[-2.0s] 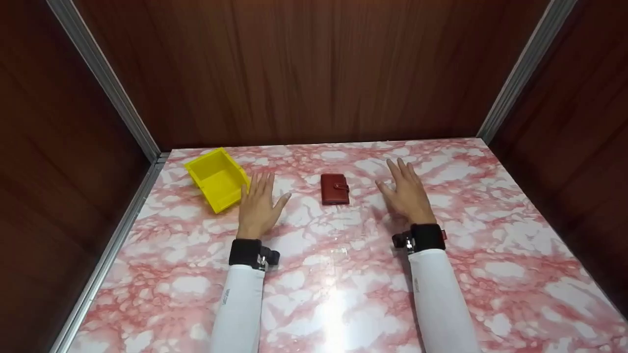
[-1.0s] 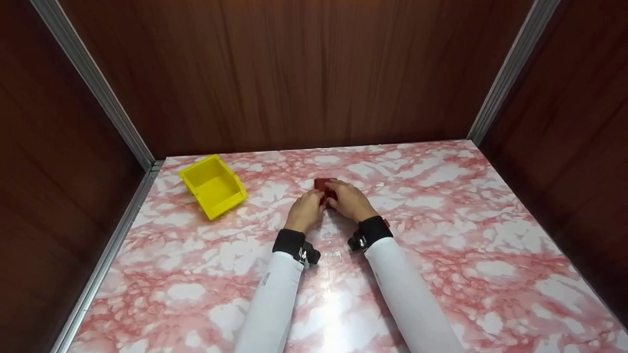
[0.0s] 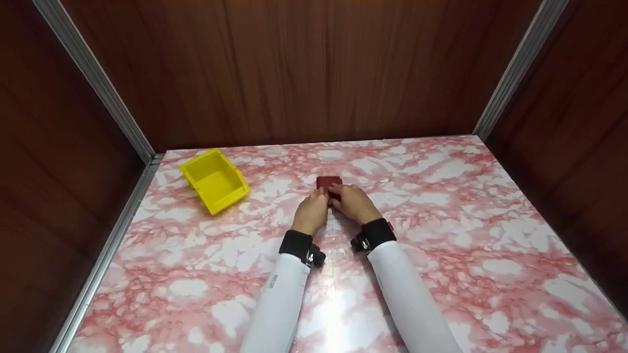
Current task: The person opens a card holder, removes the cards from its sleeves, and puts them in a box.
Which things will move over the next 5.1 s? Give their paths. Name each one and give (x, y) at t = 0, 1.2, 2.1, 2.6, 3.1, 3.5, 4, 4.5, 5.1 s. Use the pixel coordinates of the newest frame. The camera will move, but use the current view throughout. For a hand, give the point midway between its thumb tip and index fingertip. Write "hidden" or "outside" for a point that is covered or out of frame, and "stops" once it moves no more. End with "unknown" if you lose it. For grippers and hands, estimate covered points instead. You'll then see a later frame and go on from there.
red leather card holder: (330, 189) (328, 197) (328, 221) (328, 225) stops
left hand: (331, 196) (328, 205) (328, 224) (325, 221) stops
right hand: (335, 191) (332, 202) (335, 228) stops

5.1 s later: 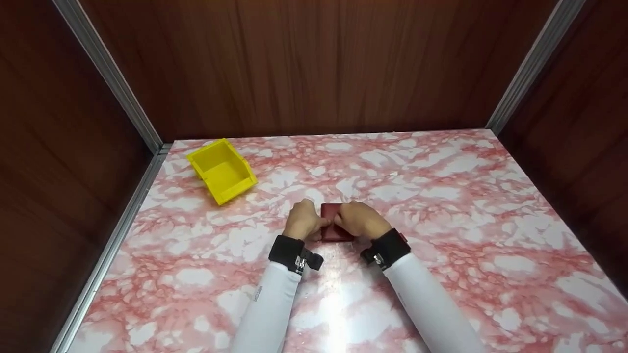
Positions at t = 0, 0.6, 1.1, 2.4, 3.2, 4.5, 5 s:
left hand: (329, 217) (328, 218) (329, 217) (330, 218) (330, 205) (354, 216) (349, 213)
right hand: (345, 219) (344, 218) (348, 215) (369, 220) stops

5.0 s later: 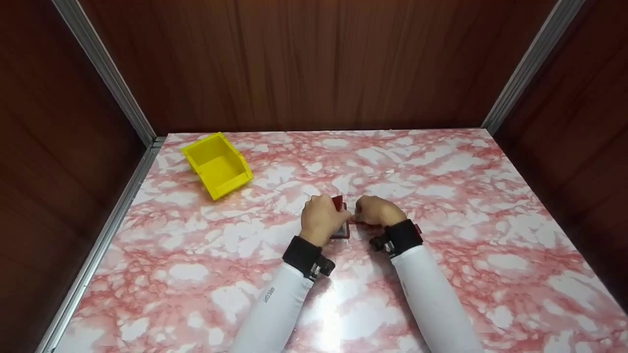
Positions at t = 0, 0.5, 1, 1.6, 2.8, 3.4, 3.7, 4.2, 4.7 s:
red leather card holder: (338, 218) (326, 220) (317, 219) stops
left hand: (345, 209) (313, 207) (294, 214) (294, 216) (303, 219) (303, 217) (313, 207) (339, 212) (341, 214)

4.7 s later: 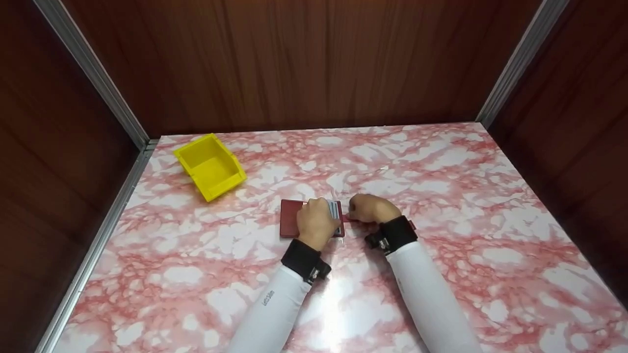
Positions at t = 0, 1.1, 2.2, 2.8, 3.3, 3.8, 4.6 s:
left hand: (336, 212) (302, 209) (290, 209) (285, 209) (297, 205) (310, 211) (312, 214)
right hand: (356, 215) (337, 211) (312, 214) (311, 229) (326, 209) (336, 212) (334, 217)

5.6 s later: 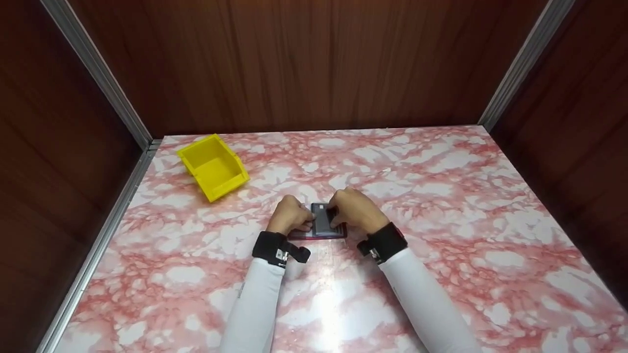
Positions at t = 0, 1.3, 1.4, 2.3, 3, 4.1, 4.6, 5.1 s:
black chip card: (320, 219) (314, 219) (314, 218) (309, 216) (302, 214) (222, 167) (226, 175) (229, 179)
left hand: (316, 214) (314, 214) (314, 213) (309, 212) (302, 209) (221, 162) (224, 169) (227, 171)

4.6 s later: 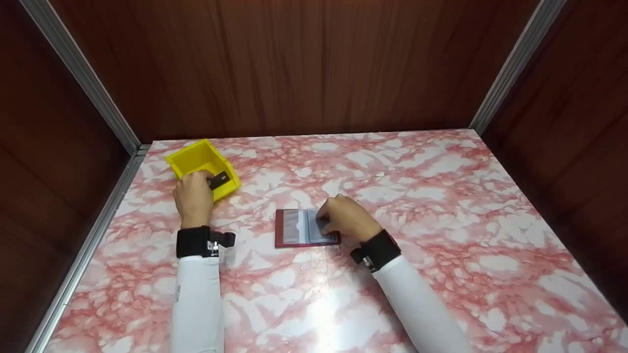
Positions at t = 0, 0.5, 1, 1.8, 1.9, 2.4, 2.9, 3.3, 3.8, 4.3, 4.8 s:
black chip card: (217, 181) (220, 185) (223, 191) (226, 193) (228, 195) (225, 198) stops
left hand: (214, 175) (218, 177) (221, 184) (223, 188) (222, 184) (249, 181) (296, 221) (298, 227) (298, 227) (294, 222) (288, 212)
right hand: (326, 227) (324, 225) (325, 227) (325, 226) (325, 226) (325, 224) (332, 219) (330, 223) (324, 221) (328, 212) (319, 213)

